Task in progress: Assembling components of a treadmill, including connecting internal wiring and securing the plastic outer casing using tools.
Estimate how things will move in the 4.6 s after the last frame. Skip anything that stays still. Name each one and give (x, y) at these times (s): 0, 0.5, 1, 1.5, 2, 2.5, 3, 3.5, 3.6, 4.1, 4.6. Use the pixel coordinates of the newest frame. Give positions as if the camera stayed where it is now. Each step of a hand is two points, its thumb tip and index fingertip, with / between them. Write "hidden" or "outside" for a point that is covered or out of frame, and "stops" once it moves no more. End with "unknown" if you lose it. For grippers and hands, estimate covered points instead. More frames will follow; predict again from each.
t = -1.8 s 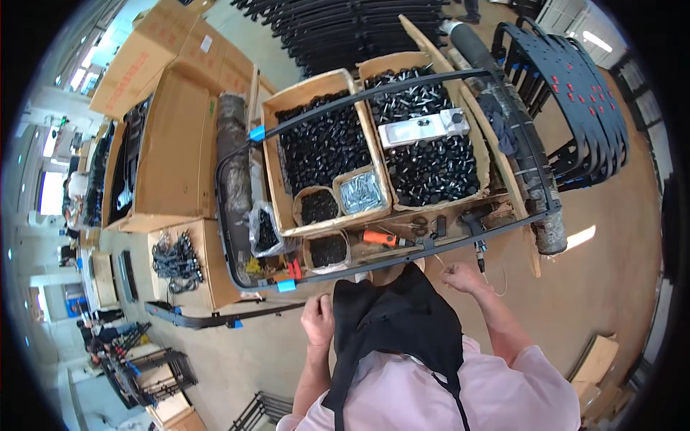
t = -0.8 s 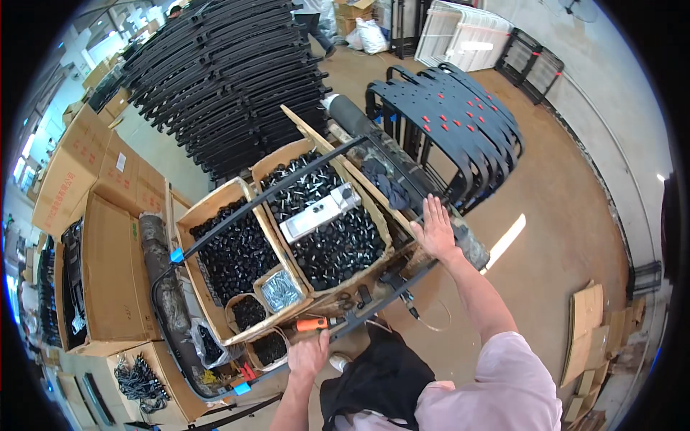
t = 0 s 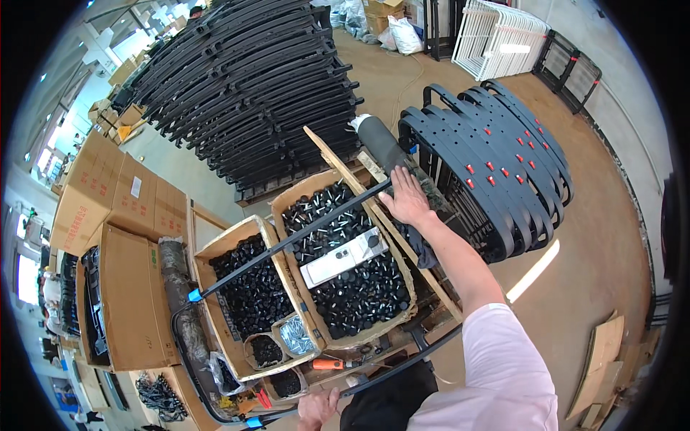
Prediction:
black metal tube frame with blue tape: (285, 244) (273, 251) (278, 248) (279, 247) (273, 252) (294, 232) (278, 244) (275, 246) (275, 246) (277, 239) (277, 239)
black pneumatic drill: (416, 333) (416, 333) (416, 333) (416, 333) (416, 333) (416, 333) (416, 333) (416, 333) (416, 333) (416, 333) (409, 318)
left hand: (340, 391)/(333, 399) (338, 392)/(331, 400) (338, 393)/(330, 399) (337, 390)/(330, 396) (335, 389)/(331, 393) (341, 386)/(338, 388) (217, 390)/(192, 381) (201, 301)/(189, 290) (201, 302)/(186, 294) (259, 375)/(262, 369) (333, 398)/(337, 392)
right hand: (383, 194)/(396, 170) (354, 204)/(362, 189) (357, 220)/(363, 190) (399, 178)/(399, 164) (389, 172)/(396, 172) (414, 158)/(419, 157) (372, 367)/(370, 358) (345, 386)/(347, 382) (344, 387)/(346, 383) (398, 362)/(395, 358) (412, 325)/(420, 316)

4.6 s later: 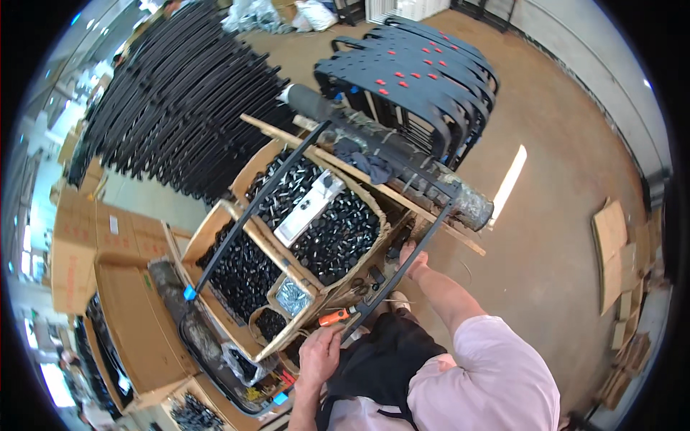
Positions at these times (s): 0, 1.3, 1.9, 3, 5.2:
black pneumatic drill: (397, 251) (483, 190) (476, 188) (470, 190) (306, 89)
left hand: (338, 335)/(341, 329) (485, 170)/(484, 176) (480, 171)/(479, 176) (482, 170)/(483, 177) (290, 77)/(296, 82)
right hand: (401, 255)/(406, 246) (477, 203)/(485, 206) (475, 207)/(478, 199) (470, 208)/(475, 205) (305, 104)/(309, 102)

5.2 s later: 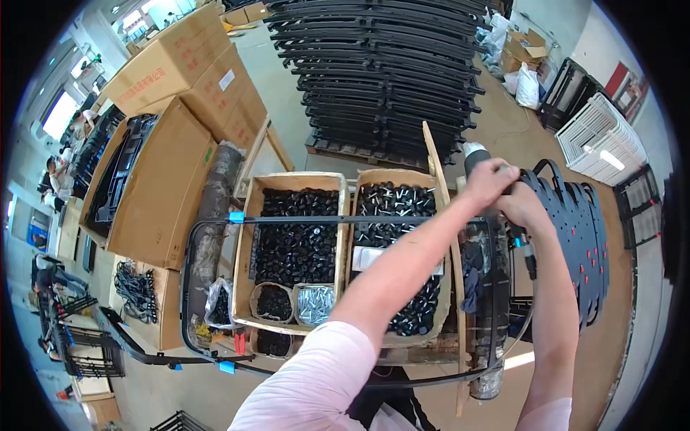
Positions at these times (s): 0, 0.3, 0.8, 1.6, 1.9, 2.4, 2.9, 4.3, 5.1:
black pneumatic drill: (509, 195) (369, 185) (350, 191) (355, 194) (349, 193) (356, 226) (353, 407) (352, 403) (306, 390)
left hand: (510, 170)/(506, 177) (375, 160)/(379, 169) (353, 165)/(358, 175) (351, 172)/(358, 179) (350, 170)/(358, 179) (361, 207)/(367, 213) (365, 409)/(367, 400) (357, 412)/(361, 401) (303, 409)/(298, 392)
right hand: (494, 202)/(495, 202) (366, 200)/(375, 208) (347, 208)/(359, 214) (346, 215)/(354, 217) (349, 214)/(355, 213) (351, 250)/(364, 249) (346, 419)/(363, 420) (344, 415)/(358, 402) (307, 405)/(317, 389)

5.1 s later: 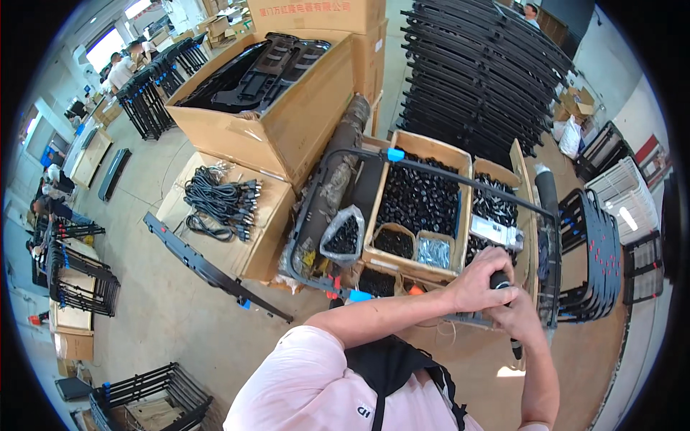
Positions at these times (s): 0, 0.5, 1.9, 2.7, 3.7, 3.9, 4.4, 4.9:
black pneumatic drill: (500, 286) (388, 241) (383, 211) (383, 210) (393, 215) stops
left hand: (511, 295)/(503, 282) (385, 218)/(388, 230) (385, 192)/(372, 199) (387, 192)/(369, 196) (396, 199)/(380, 200) (397, 199)/(381, 200) (398, 198)/(381, 196) (400, 195)/(381, 193)
right hand: (487, 309)/(489, 298) (393, 263)/(398, 228) (377, 223)/(392, 197) (380, 223)/(386, 203) (391, 229)/(401, 205) (393, 229)/(402, 206) (394, 228)/(405, 205) (395, 224)/(407, 199)

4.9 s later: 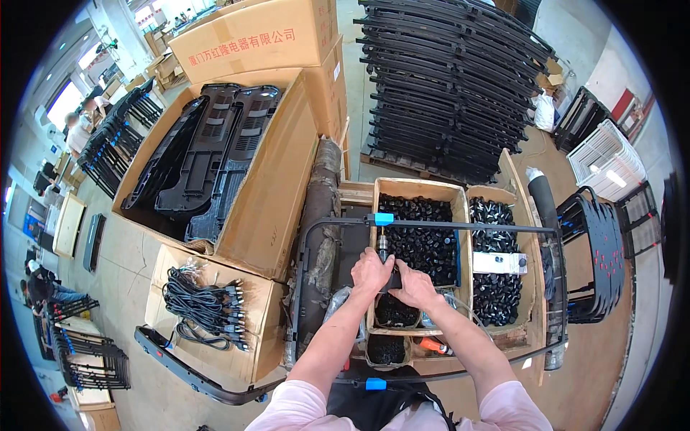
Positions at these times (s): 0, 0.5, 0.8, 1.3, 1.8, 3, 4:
black pneumatic drill: (390, 275) (390, 276) (389, 277) (390, 286) (398, 393) (365, 411) (362, 408)
left hand: (393, 257)/(371, 257) (393, 256)/(371, 255) (394, 259)/(371, 256) (395, 268)/(372, 266) (403, 383)/(390, 377) (364, 398)/(357, 399) (360, 391)/(356, 389)
right hand: (393, 292)/(401, 260) (392, 291)/(394, 270) (391, 294)/(394, 273) (392, 301)/(395, 279) (404, 411)/(408, 391) (369, 423)/(374, 400) (365, 423)/(368, 410)

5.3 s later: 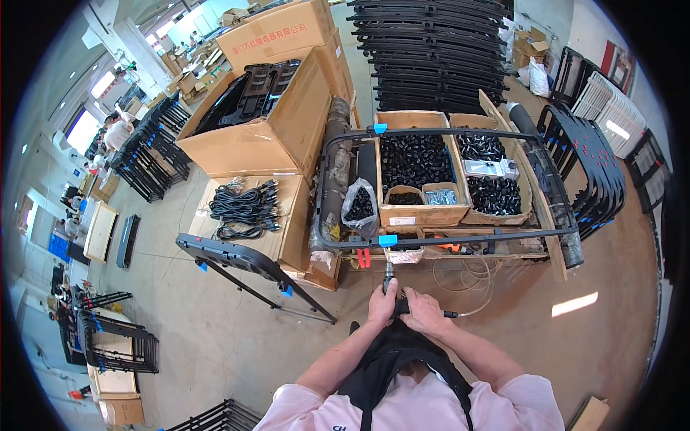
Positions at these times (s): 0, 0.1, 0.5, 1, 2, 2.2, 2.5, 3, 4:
black pneumatic drill: (398, 304) (398, 303) (397, 300) (395, 296) (396, 321) (421, 315) (479, 292) (504, 258) (527, 229)
left hand: (393, 280)/(392, 293) (394, 279)/(391, 292) (394, 276)/(389, 287) (394, 273)/(387, 283) (393, 298)/(394, 309) (421, 300)/(413, 304) (461, 266)/(460, 265) (471, 199)/(469, 196) (497, 192)/(497, 196)
right hand: (404, 317)/(408, 291) (404, 316)/(409, 290) (403, 314)/(410, 283) (401, 311)/(403, 291) (406, 331)/(409, 310) (429, 326)/(436, 305) (478, 302)/(488, 292) (508, 262)/(516, 250) (508, 198)/(510, 192)

